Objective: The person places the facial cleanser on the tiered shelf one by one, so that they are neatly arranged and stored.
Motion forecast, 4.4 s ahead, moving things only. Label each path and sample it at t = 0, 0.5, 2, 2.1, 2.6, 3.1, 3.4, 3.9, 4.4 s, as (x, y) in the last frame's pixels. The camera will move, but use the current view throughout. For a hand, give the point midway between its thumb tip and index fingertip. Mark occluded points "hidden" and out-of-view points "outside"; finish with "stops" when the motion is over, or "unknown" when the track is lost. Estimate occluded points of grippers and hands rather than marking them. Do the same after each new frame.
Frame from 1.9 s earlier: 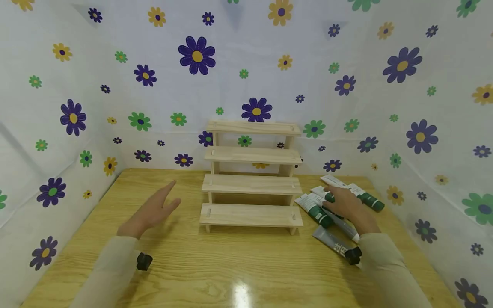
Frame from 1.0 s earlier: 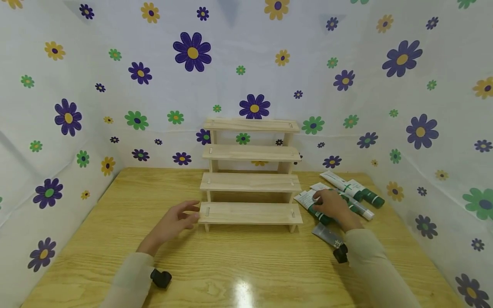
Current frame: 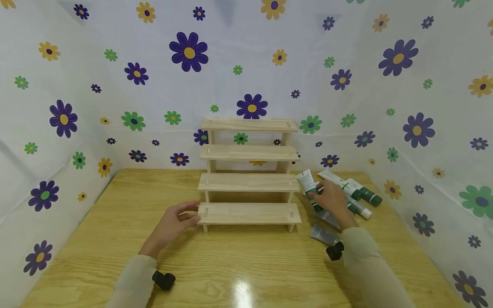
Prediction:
white and green cleanser tube: (311, 190) (320, 171) (290, 124) (288, 124) (276, 119) (263, 109) (254, 104) (241, 105) (232, 103)
right hand: (312, 191) (321, 173) (292, 127) (290, 127) (279, 122) (265, 113) (257, 108) (244, 108) (235, 107)

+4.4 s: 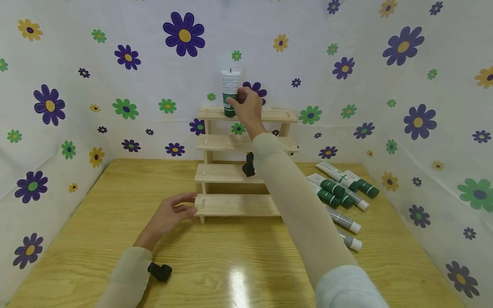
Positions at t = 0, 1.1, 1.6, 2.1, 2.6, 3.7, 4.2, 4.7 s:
right hand: (233, 97) (236, 100) (253, 102) (275, 115) (294, 124) (312, 162) (320, 184) (326, 203)

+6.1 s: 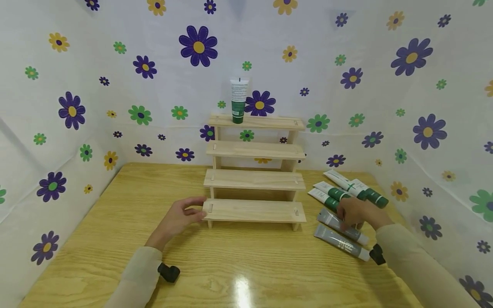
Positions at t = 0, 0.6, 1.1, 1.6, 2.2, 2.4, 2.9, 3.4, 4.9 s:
gray cleanser tube with white cap: (342, 226) (340, 220) (341, 205) (329, 187) (315, 165) (312, 158) (299, 137) (290, 125) (269, 99)
right hand: (340, 222) (338, 217) (336, 203) (326, 187) (313, 167) (310, 158) (301, 139) (292, 127) (270, 102)

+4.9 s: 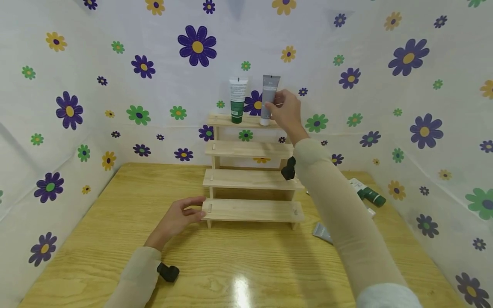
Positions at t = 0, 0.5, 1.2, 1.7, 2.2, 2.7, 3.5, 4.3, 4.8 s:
right hand: (269, 101) (267, 101) (266, 101) (267, 101) (268, 102) (268, 102) (301, 117) (319, 169) (324, 183)

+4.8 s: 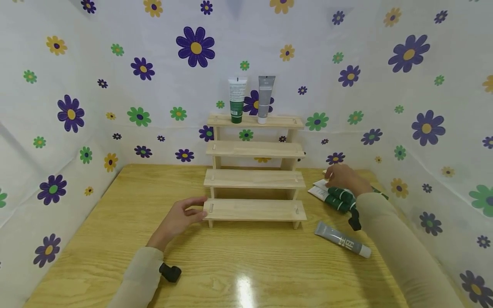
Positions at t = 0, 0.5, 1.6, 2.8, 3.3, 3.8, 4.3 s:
white and green cleanser tube: (333, 189) (333, 189) (331, 189) (336, 168) (335, 154) (330, 143) (322, 124)
right hand: (325, 182) (331, 187) (331, 188) (337, 163) (335, 152) (330, 142) (321, 124)

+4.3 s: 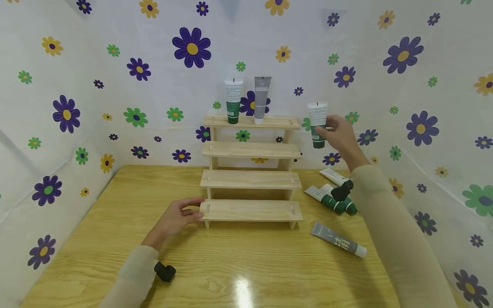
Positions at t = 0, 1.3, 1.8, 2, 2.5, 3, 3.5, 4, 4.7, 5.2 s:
white and green cleanser tube: (318, 125) (292, 104) (284, 103) (285, 102) (282, 102) (282, 102) (284, 102) stops
right hand: (317, 124) (293, 104) (287, 103) (288, 106) (285, 108) (281, 109) (284, 105) stops

